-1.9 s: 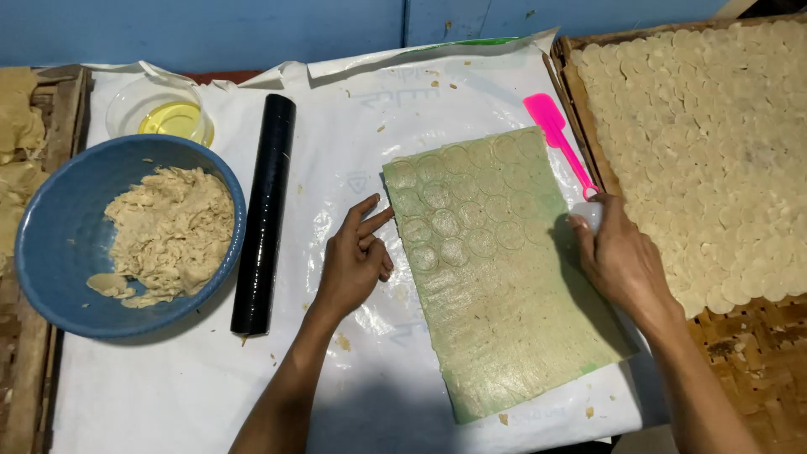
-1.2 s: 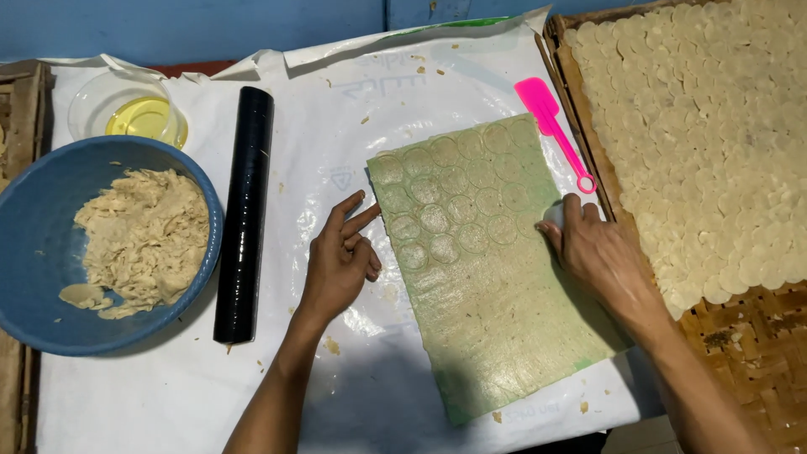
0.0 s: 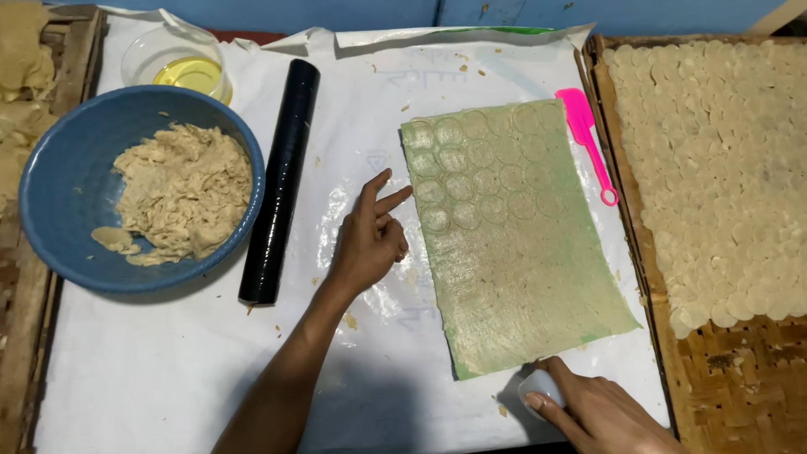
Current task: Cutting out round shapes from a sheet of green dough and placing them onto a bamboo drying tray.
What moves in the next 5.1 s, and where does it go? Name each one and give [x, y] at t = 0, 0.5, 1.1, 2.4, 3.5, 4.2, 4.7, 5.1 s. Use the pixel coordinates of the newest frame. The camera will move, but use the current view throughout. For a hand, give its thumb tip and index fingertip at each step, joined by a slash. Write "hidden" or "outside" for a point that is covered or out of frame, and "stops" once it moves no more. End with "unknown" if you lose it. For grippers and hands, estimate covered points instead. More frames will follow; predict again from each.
small white round cutter: [538, 390] [442, 243] [426, 236] [460, 232] [490, 226] [524, 234] [522, 231] [566, 235]
left hand: [393, 231]/[386, 174] [381, 222]/[375, 169] [381, 220]/[373, 169] [382, 220]/[380, 171] [384, 223]/[381, 174] [383, 227]/[380, 177] [385, 228]/[380, 178] [386, 233]/[378, 179]
right hand: [536, 398]/[542, 362] [438, 257]/[449, 228] [420, 245]/[440, 230] [451, 244]/[466, 226] [480, 237]/[497, 228] [519, 243]/[531, 225] [511, 239]/[531, 226] [557, 242]/[579, 229]

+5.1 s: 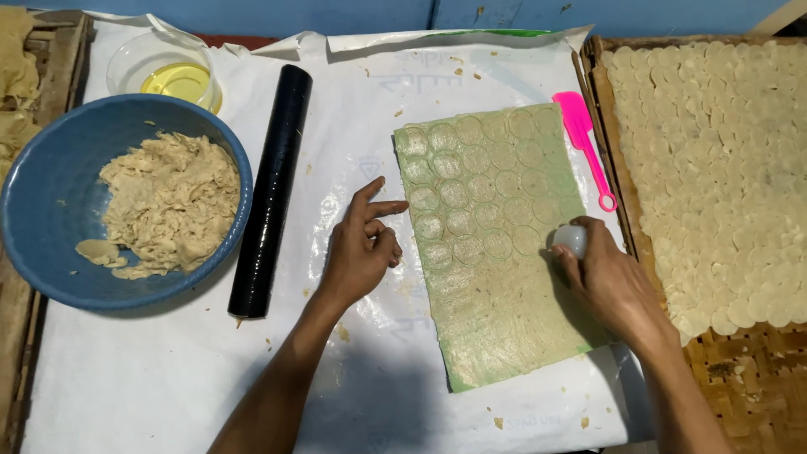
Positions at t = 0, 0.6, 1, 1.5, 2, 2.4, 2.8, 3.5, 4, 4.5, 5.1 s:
small white round cutter: [569, 240] [549, 239] [609, 236] [581, 237] [583, 237] [449, 288] [427, 280] [474, 283] [460, 273] [504, 259] [494, 265]
right hand: [560, 247]/[582, 234] [544, 247]/[560, 235] [601, 240]/[627, 221] [570, 244]/[596, 239] [576, 249]/[597, 239] [444, 303]/[455, 272] [421, 289]/[440, 262] [471, 297]/[479, 264] [453, 282]/[465, 262] [502, 275]/[513, 251] [487, 276]/[505, 261]

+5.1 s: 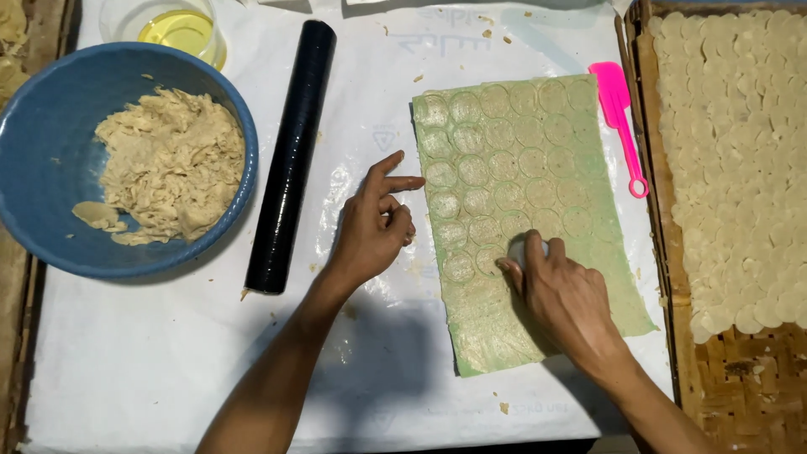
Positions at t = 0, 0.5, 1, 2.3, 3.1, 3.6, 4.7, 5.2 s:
small white round cutter: [520, 251] [553, 250] [554, 256] [584, 252] [622, 258] [614, 250] [464, 274] [438, 261]
right hand: [512, 262]/[530, 247] [548, 263]/[559, 237] [549, 265]/[562, 247] [571, 257]/[596, 256] [611, 264]/[637, 251] [603, 256]/[628, 256] [453, 290]/[478, 255] [431, 270]/[449, 242]

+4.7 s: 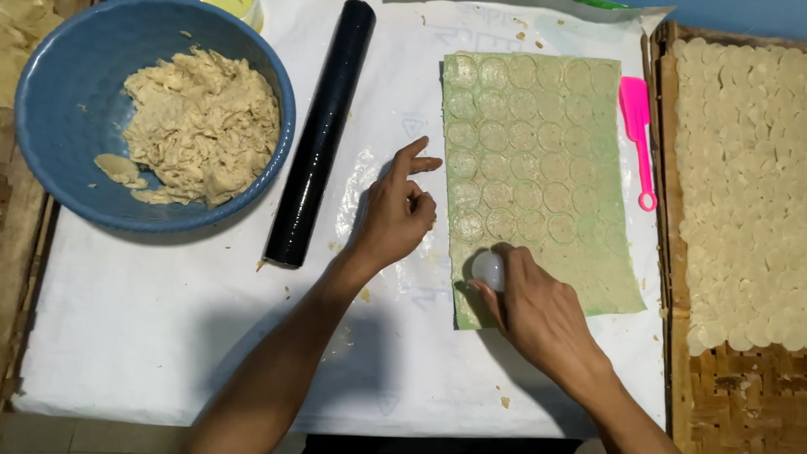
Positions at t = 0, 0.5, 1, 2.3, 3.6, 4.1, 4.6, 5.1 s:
small white round cutter: [488, 269] [461, 254] [516, 256] [534, 262] [563, 261] [561, 250] [607, 269] [592, 257]
right hand: [476, 283]/[503, 252] [454, 261]/[472, 237] [506, 267]/[527, 241] [527, 273]/[544, 247] [555, 270]/[578, 244] [548, 259]/[573, 245] [600, 283]/[615, 259] [580, 259]/[610, 264]

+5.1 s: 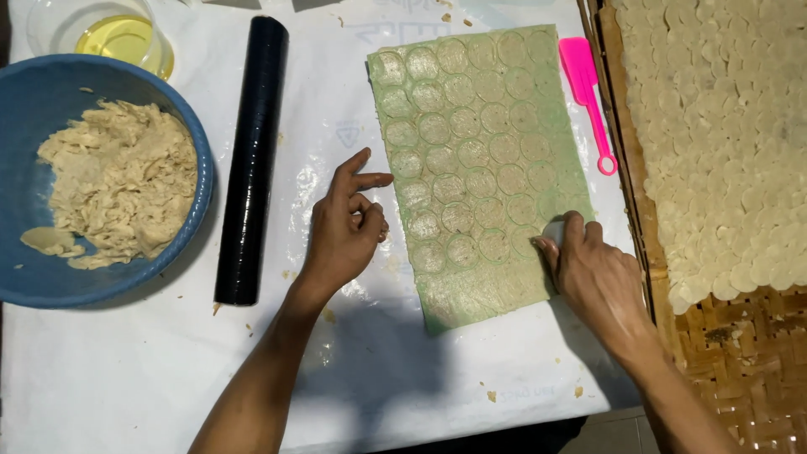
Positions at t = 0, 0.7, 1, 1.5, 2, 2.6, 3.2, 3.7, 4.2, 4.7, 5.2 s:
small white round cutter: [555, 232] [611, 238] [590, 241] [586, 230] [527, 328] [440, 264] [416, 252] [460, 255] [450, 250] [507, 239] [490, 242]
left hand: [375, 214]/[365, 155] [376, 215]/[366, 156] [376, 214]/[368, 155] [372, 208]/[366, 152] [371, 215]/[359, 155] [361, 213]/[351, 153] stops
right hand: [542, 236]/[576, 235] [600, 243]/[626, 222] [581, 251]/[598, 225] [575, 241]/[597, 230] [523, 337]/[536, 331] [432, 281]/[453, 237] [413, 262]/[429, 234] [453, 269]/[469, 237] [441, 261]/[461, 234] [500, 252]/[515, 220] [477, 254]/[504, 231]

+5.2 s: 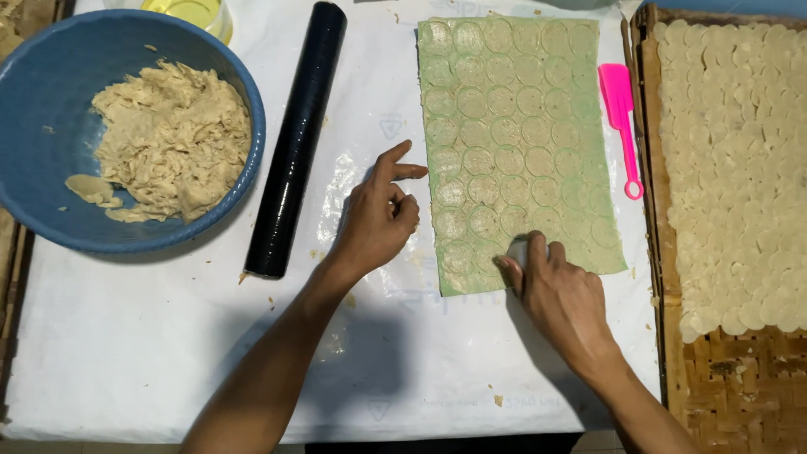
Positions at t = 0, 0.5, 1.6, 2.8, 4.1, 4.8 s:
small white round cutter: [520, 252] [517, 253] [542, 255] [573, 251] [612, 262] [611, 295]
green board with rolled dough sheet: [518, 150] [518, 150] [518, 150] [518, 150] [518, 150] [535, 174]
left hand: [403, 203]/[405, 146] [403, 204]/[405, 149] [407, 201]/[416, 154] [407, 204]/[417, 155] [408, 194]/[412, 150] [432, 137]/[434, 159]
right hand: [507, 261]/[533, 244] [509, 265]/[525, 246] [533, 265]/[551, 247] [564, 250]/[590, 256] [609, 267]/[625, 257] [616, 302]/[614, 285]

